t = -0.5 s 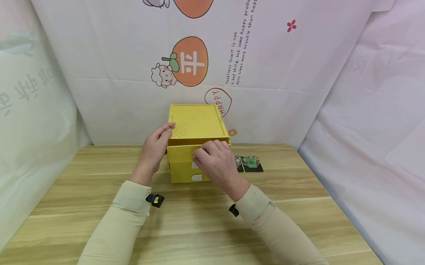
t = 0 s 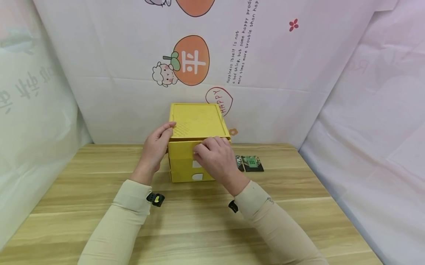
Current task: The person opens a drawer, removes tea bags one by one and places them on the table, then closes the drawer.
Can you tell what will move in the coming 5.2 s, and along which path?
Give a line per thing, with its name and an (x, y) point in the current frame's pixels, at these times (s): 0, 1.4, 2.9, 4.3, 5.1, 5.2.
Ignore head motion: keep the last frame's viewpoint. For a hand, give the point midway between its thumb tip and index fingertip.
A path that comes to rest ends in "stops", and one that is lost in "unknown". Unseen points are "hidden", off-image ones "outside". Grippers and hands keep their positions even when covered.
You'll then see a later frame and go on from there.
right hand: (199, 150) (199, 147) (194, 163) (200, 163) (201, 167) (202, 168)

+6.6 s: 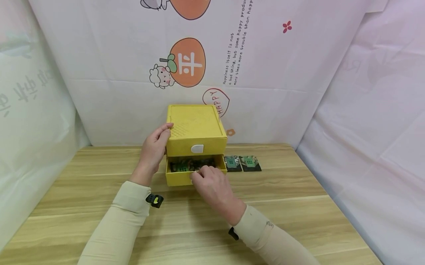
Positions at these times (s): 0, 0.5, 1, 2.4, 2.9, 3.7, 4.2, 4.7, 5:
yellow drawer with white handle: (196, 178) (196, 181) (197, 186) (198, 196) (198, 199) (198, 201) stops
right hand: (200, 177) (200, 181) (201, 185) (203, 195) (203, 198) (203, 200) stops

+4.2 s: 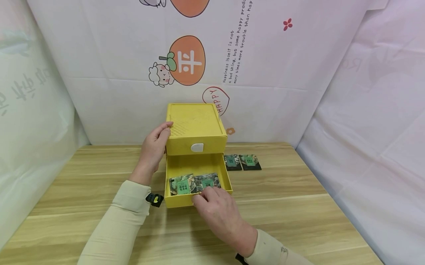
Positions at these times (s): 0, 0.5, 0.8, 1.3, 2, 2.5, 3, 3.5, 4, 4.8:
right hand: (203, 200) (202, 200) (204, 201) (204, 202) (203, 206) (202, 208) (203, 207) (199, 205) (207, 178) (208, 176)

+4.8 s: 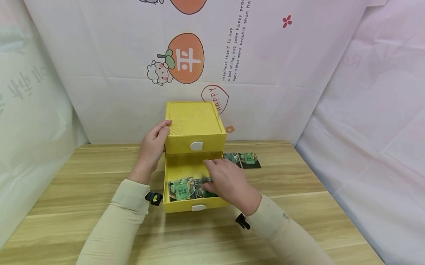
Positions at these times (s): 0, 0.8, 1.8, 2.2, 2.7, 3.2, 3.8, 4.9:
dark green and black tea bag: (207, 188) (206, 187) (207, 187) (207, 187) (204, 187) (204, 185) (208, 182) (222, 161)
right hand: (207, 175) (211, 186) (212, 190) (213, 192) (212, 191) (211, 187) (209, 177) (227, 159)

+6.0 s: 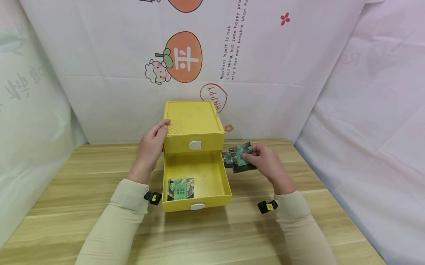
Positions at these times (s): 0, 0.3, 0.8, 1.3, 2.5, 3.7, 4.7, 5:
dark green and black tea bag: (242, 158) (240, 161) (234, 168) (232, 174) stops
right hand: (250, 158) (247, 162) (245, 167) (240, 173) (243, 173) (239, 156) (206, 169) (204, 170)

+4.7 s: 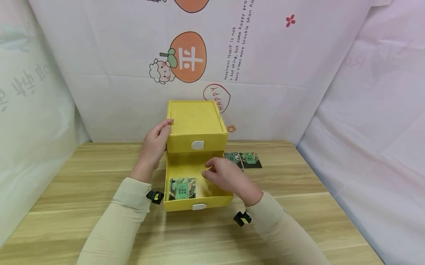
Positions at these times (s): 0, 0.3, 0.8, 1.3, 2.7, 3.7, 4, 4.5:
light green and black tea bag: (183, 189) (183, 189) (183, 189) (182, 189) (181, 187) (183, 183) (185, 181) (192, 173)
right hand: (208, 170) (206, 171) (199, 174) (197, 173) (191, 183) (194, 184) (199, 180) (206, 174)

